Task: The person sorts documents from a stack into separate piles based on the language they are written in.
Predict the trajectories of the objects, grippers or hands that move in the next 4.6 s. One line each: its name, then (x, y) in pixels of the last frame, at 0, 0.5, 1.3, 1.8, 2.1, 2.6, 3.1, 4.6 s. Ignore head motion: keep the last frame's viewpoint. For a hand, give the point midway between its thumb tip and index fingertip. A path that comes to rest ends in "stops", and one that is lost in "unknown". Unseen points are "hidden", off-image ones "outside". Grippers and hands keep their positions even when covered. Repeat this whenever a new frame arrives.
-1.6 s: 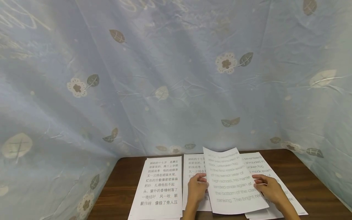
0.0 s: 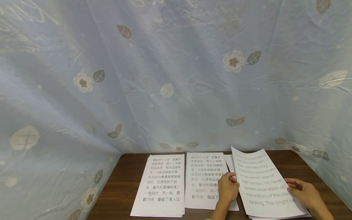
left hand: (237, 178) (239, 180) (237, 181) (220, 176) (207, 174) (192, 172) (184, 172) (186, 175)
right hand: (285, 183) (285, 184) (286, 183) (274, 177) (258, 173) (237, 173) (231, 175) (228, 180)

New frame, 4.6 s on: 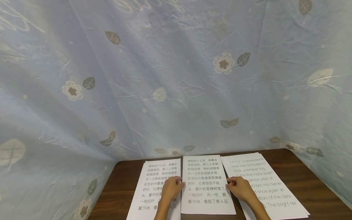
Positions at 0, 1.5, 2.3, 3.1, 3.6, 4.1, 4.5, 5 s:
white sheet with Chinese text: (205, 183) (205, 183) (203, 183) (188, 184) (174, 184) (163, 188) (158, 190) (158, 190)
left hand: (183, 180) (183, 177) (181, 178) (165, 181) (151, 182) (142, 186) (136, 188) (135, 189)
right hand: (226, 182) (223, 178) (221, 179) (209, 183) (196, 185) (185, 187) (179, 188) (178, 189)

